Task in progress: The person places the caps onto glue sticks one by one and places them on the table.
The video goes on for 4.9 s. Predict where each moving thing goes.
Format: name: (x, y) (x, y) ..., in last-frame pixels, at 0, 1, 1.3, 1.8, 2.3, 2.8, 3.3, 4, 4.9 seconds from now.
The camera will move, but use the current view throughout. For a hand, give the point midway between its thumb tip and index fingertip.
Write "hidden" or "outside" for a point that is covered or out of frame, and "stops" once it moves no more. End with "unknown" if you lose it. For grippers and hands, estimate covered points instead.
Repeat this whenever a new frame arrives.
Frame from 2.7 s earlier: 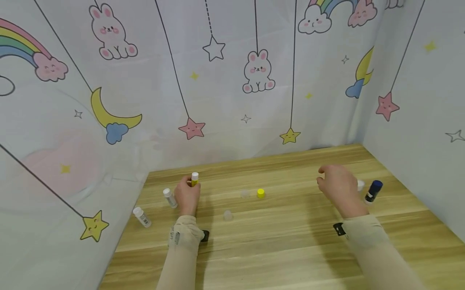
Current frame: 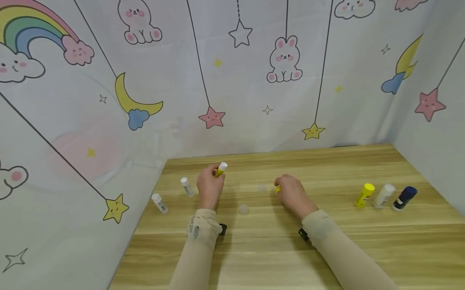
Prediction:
yellow glue stick: (220, 171) (224, 171) (226, 172) (232, 172) (240, 175) (245, 176) (249, 178) (252, 178) (253, 180)
yellow cap: (278, 188) (280, 182) (281, 179) (278, 178) (278, 175) (273, 175) (268, 175) (264, 175) (263, 176)
left hand: (219, 169) (223, 170) (225, 171) (231, 172) (238, 174) (242, 175) (246, 178) (250, 179) (252, 181)
right hand: (273, 188) (274, 179) (275, 177) (272, 176) (272, 173) (268, 172) (264, 173) (261, 172) (259, 173)

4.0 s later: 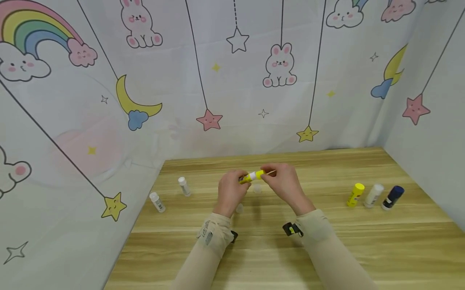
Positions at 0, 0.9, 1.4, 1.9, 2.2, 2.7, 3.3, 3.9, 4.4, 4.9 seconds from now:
yellow glue stick: (248, 178) (249, 179) (250, 179) (251, 179) (252, 180) (256, 180) (256, 180) (260, 191) (268, 194) (276, 196)
yellow cap: (259, 174) (258, 175) (258, 176) (258, 176) (258, 177) (261, 176) (261, 176) (266, 183) (272, 185) (280, 187)
left hand: (246, 178) (247, 180) (248, 180) (249, 180) (251, 181) (252, 181) (253, 181) (229, 171) (212, 167) (200, 167)
right hand: (256, 171) (254, 172) (254, 173) (254, 174) (255, 174) (258, 173) (256, 174) (259, 180) (264, 183) (271, 185)

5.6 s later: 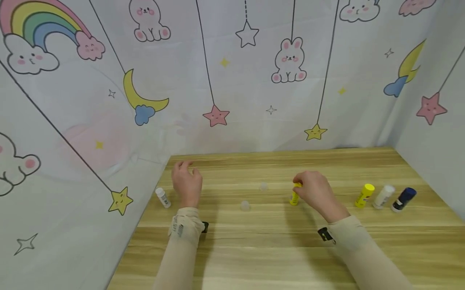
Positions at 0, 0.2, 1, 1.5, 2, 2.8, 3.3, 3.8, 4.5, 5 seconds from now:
yellow glue stick: (295, 197) (297, 197) (315, 198) (328, 199) (339, 200) (348, 199) stops
yellow cap: (298, 187) (300, 188) (318, 188) (332, 189) (342, 190) (351, 189) (353, 185) (354, 187) stops
small white glue stick: (190, 181) (190, 181) (190, 181) (188, 177) (190, 180) (197, 176) (199, 174) (201, 173) (211, 173) (210, 170)
left hand: (191, 165) (190, 166) (184, 168) (185, 171) (187, 179) (193, 176) (195, 174) (197, 172) (206, 173) (208, 170)
right hand: (289, 185) (292, 185) (309, 187) (322, 188) (332, 188) (342, 188) (342, 182) (329, 177) (298, 178) (281, 178)

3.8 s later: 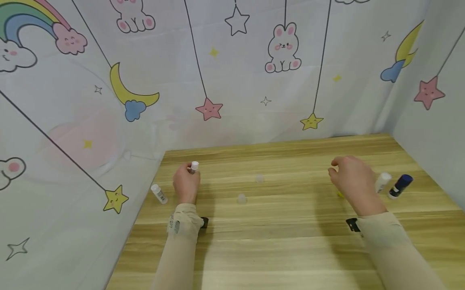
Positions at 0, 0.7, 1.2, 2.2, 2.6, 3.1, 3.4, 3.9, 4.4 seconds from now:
small white glue stick: (194, 168) (203, 169) (204, 165) (211, 167) (214, 165) (216, 166) (218, 166) (221, 167) (228, 169)
left hand: (192, 167) (202, 168) (203, 164) (210, 166) (213, 165) (215, 165) (217, 166) (220, 167) (226, 168)
right hand: (325, 167) (295, 169) (277, 170) (258, 174) (254, 177) (253, 177) (254, 175) (254, 173) (256, 170)

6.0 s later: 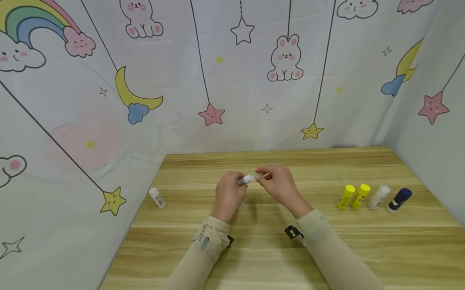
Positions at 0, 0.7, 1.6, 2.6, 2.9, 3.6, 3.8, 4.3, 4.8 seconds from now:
small white glue stick: (243, 180) (244, 181) (245, 182) (247, 183) (249, 183) (251, 186) (253, 187) (255, 191) (262, 195)
clear plastic cap: (258, 176) (256, 176) (256, 177) (255, 179) (255, 180) (259, 182) (260, 182) (264, 185) (269, 189)
left hand: (242, 180) (243, 181) (244, 181) (248, 182) (249, 183) (248, 182) (245, 179) (235, 177) (221, 173)
right hand: (251, 174) (249, 174) (249, 175) (249, 176) (250, 177) (253, 179) (254, 179) (257, 182) (262, 185)

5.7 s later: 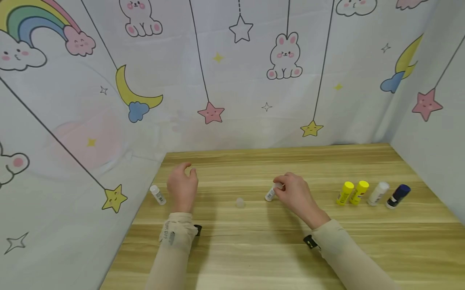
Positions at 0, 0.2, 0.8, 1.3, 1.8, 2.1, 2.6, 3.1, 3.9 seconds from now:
small white glue stick: (271, 194) (274, 194) (280, 194) (287, 194) (293, 195) (301, 195) (307, 196) (316, 196) (326, 198)
clear plastic cap: (278, 186) (280, 186) (288, 186) (293, 187) (300, 187) (307, 187) (313, 187) (320, 187) hidden
small white glue stick: (158, 195) (158, 195) hidden hidden hidden hidden (168, 198) (168, 187) (177, 183)
left hand: (190, 166) (183, 165) (167, 169) (156, 178) (153, 182) (154, 183) (159, 185) (164, 186) (176, 178)
right hand: (270, 185) (273, 185) (279, 185) (285, 185) (292, 185) (298, 184) (304, 184) (313, 183) (322, 184)

